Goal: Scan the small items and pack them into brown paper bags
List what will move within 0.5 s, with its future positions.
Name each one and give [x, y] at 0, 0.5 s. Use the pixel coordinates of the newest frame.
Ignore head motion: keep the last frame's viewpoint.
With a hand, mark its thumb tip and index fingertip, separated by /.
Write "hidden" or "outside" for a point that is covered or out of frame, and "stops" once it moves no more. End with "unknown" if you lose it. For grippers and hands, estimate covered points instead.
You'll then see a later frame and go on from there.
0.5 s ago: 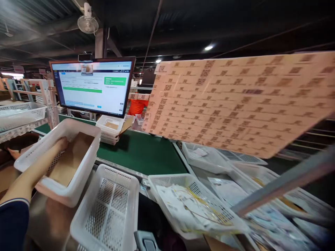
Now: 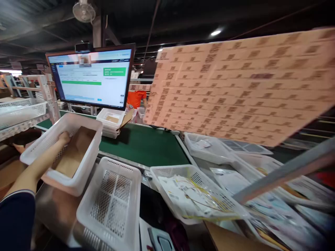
gray handheld barcode scanner: [162, 241] [128, 214]
left hand: [77, 132]/[70, 136] [85, 133]/[89, 131]

